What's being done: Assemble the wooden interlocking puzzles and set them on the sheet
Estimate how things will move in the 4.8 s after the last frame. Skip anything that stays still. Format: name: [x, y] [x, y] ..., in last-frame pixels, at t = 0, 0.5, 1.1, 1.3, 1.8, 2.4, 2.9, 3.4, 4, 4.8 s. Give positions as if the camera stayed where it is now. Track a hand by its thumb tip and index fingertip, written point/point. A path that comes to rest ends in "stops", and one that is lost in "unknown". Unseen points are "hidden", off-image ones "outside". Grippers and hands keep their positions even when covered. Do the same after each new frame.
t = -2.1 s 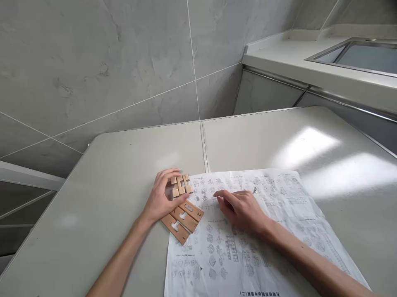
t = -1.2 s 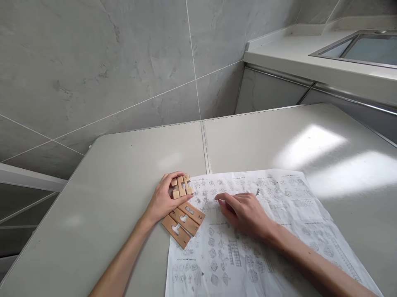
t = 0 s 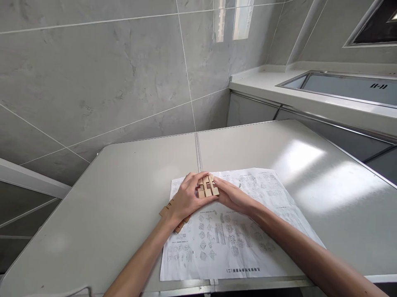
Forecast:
notched light wooden block: [201, 188] [206, 184] [218, 196] [215, 194] [208, 187] [199, 180] [196, 190] hidden hidden hidden
notched light wooden block: [207, 186] [212, 184] [220, 176] [221, 175] [224, 174] [219, 177] [214, 185] [213, 192] [213, 192] [216, 191]
notched light wooden block: [213, 185] [218, 184] [225, 171] [228, 171] [229, 170] [227, 172] [222, 178] [220, 177] [218, 186] [212, 190]
left hand: [217, 197]/[211, 174] [215, 197]/[207, 174] [229, 210]/[220, 185] [226, 206]/[217, 183] [211, 198]/[211, 180] [202, 185]/[205, 176] [207, 185]/[207, 183] [205, 182]/[207, 197] [204, 181]/[207, 195] [205, 182]/[212, 190]
right hand: [214, 177]/[201, 177] [215, 177]/[205, 178] [218, 171]/[220, 182] [220, 169]/[221, 180] [222, 168]/[222, 177] [220, 169]/[219, 182] [215, 177]/[216, 189] [222, 170]/[215, 180] [219, 177]/[221, 188] [215, 187]/[221, 190]

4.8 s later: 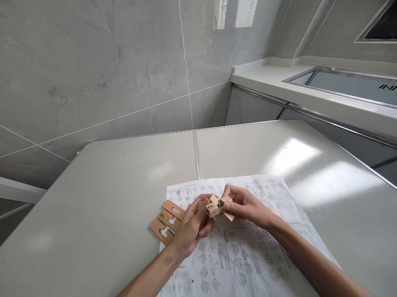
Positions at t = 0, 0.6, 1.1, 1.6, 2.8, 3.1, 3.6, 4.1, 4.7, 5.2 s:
notched light wooden block: hidden hidden [203, 212] [205, 218] [206, 223] [206, 223] [240, 195] [237, 198] [235, 200] [233, 197]
notched light wooden block: [223, 209] [223, 218] [225, 222] [229, 216] [223, 218] [224, 218] [208, 201] [215, 205] stops
notched light wooden block: [218, 206] [216, 216] [216, 214] [220, 213] [222, 214] [224, 215] [208, 198] [212, 199] [212, 199] [211, 196]
left hand: [210, 198]/[216, 205] [211, 202]/[218, 204] [214, 210]/[219, 206] [235, 238]/[222, 200] [234, 246]/[223, 200] [235, 250]/[225, 202] [216, 216]/[214, 187] [224, 216]/[212, 194] [220, 213]/[210, 188] [221, 215]/[212, 196]
right hand: [223, 204]/[227, 206] [220, 207]/[227, 212] [219, 204]/[228, 212] [220, 198]/[231, 208] [215, 218]/[204, 208] [215, 217]/[210, 213] [232, 180]/[231, 186] [221, 197]/[222, 200] [220, 201]/[216, 202] [220, 196]/[218, 194]

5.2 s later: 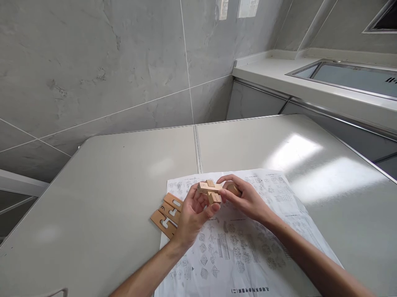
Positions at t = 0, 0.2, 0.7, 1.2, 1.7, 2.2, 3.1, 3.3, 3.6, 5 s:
notched light wooden block: [233, 190] [234, 189] [239, 187] [239, 181] [235, 174] [223, 200] [229, 199] [229, 201] [228, 201] [272, 174]
notched light wooden block: [213, 194] [210, 192] [209, 189] [207, 187] [208, 190] [218, 197] [227, 206] [226, 206] [227, 206] [274, 176]
notched light wooden block: [210, 188] [208, 187] [206, 185] [206, 184] [205, 184] [213, 189] [221, 197] [220, 197] [220, 197] [270, 173]
left hand: [220, 206]/[211, 188] [216, 201]/[209, 184] [214, 199]/[208, 184] [213, 197]/[207, 182] [214, 201]/[205, 179] [225, 215]/[210, 182] [234, 224]/[222, 189] [233, 225]/[222, 189] [234, 225]/[222, 190] [222, 204]/[218, 191]
right hand: [219, 189]/[217, 187] [231, 173]/[227, 183] [236, 169]/[227, 178] [236, 168]/[230, 174] [238, 170]/[225, 175] [230, 187]/[216, 215] [236, 197]/[219, 219] [232, 184]/[222, 214] [228, 187]/[226, 201] [280, 170]/[272, 185]

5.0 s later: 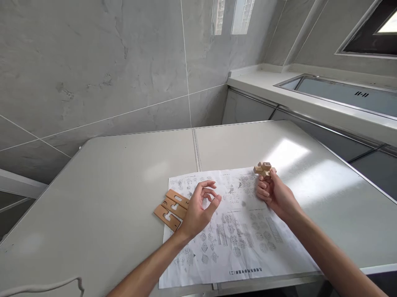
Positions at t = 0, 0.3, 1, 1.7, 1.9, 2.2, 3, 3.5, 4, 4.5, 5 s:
flat wooden slat with T-shaped notch: [167, 218] [167, 218] [167, 218] hidden hidden hidden hidden hidden [227, 232] [224, 228] [224, 228]
flat wooden slat with T-shaped notch: [174, 208] [174, 208] [174, 208] [179, 210] [179, 209] [179, 208] [222, 225] [237, 229] [236, 226] [233, 216] [234, 216]
flat wooden slat with oval slot: [178, 199] [178, 199] [178, 199] [180, 200] [180, 198] [181, 199] [229, 218] [246, 228] [245, 226] [244, 221] [245, 221]
left hand: [221, 195]/[216, 185] [221, 197]/[218, 187] [225, 203]/[225, 197] [189, 211]/[178, 192] [188, 208]/[174, 191] [189, 208]/[176, 191] [236, 237]/[231, 201] [255, 257]/[255, 214] [246, 253]/[244, 208] [246, 243]/[237, 195] [243, 240]/[241, 200]
right hand: [269, 166]/[263, 180] [274, 171]/[268, 183] [263, 217]/[261, 230] [264, 231]/[259, 241] [264, 232]/[258, 240] [265, 232]/[259, 241] [265, 231]/[259, 238] [265, 231]/[259, 238] [252, 236]/[251, 227] [246, 232]/[250, 222] [244, 226]/[250, 225]

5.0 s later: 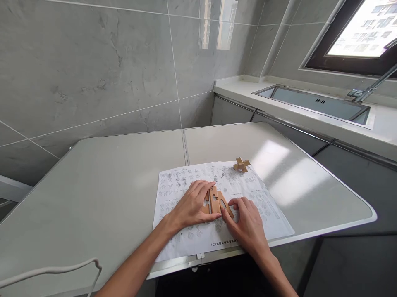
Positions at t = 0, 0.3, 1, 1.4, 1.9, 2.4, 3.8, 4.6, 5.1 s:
flat wooden slat with T-shaped notch: [215, 200] [216, 199] [211, 187] [206, 193] [211, 181] [211, 181] [211, 181] [208, 184] [198, 174]
flat wooden slat with oval slot: [225, 205] [228, 204] [215, 199] [222, 206] [228, 175] [222, 175] [212, 181] [212, 182] [200, 174]
left hand: [221, 218]/[219, 185] [224, 218]/[219, 183] [222, 216]/[220, 185] [210, 189]/[211, 186] [208, 184]/[212, 182] [207, 184]/[210, 183] [209, 185]/[211, 184] [208, 184]/[210, 184] [196, 176]/[197, 179]
right hand: [223, 208]/[229, 208] [225, 206]/[229, 209] [219, 204]/[214, 214] [226, 209]/[227, 222] [231, 177]/[227, 184] [224, 181]/[218, 183] [218, 192]/[210, 174] [218, 191]/[215, 172] [203, 221]/[208, 178]

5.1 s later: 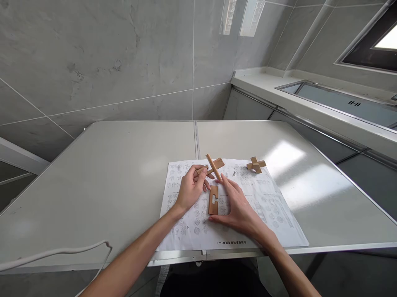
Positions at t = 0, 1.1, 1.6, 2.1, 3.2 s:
flat wooden slat with T-shaped notch: [213, 200] [238, 183] [242, 189] [233, 195] [270, 180]
flat wooden slat with T-shaped notch: [212, 168] [227, 191] [230, 193] [237, 192] [270, 179]
flat wooden slat with oval slot: [214, 168] [220, 185] [221, 188] [225, 190] [270, 179]
left hand: [208, 170]/[209, 173] [223, 186]/[225, 191] [225, 189]/[228, 193] [225, 190]/[225, 190] [225, 196]/[225, 187]
right hand: [210, 216]/[220, 173] [234, 198]/[240, 160] [239, 204]/[243, 168] [229, 210]/[233, 174] [267, 186]/[278, 172]

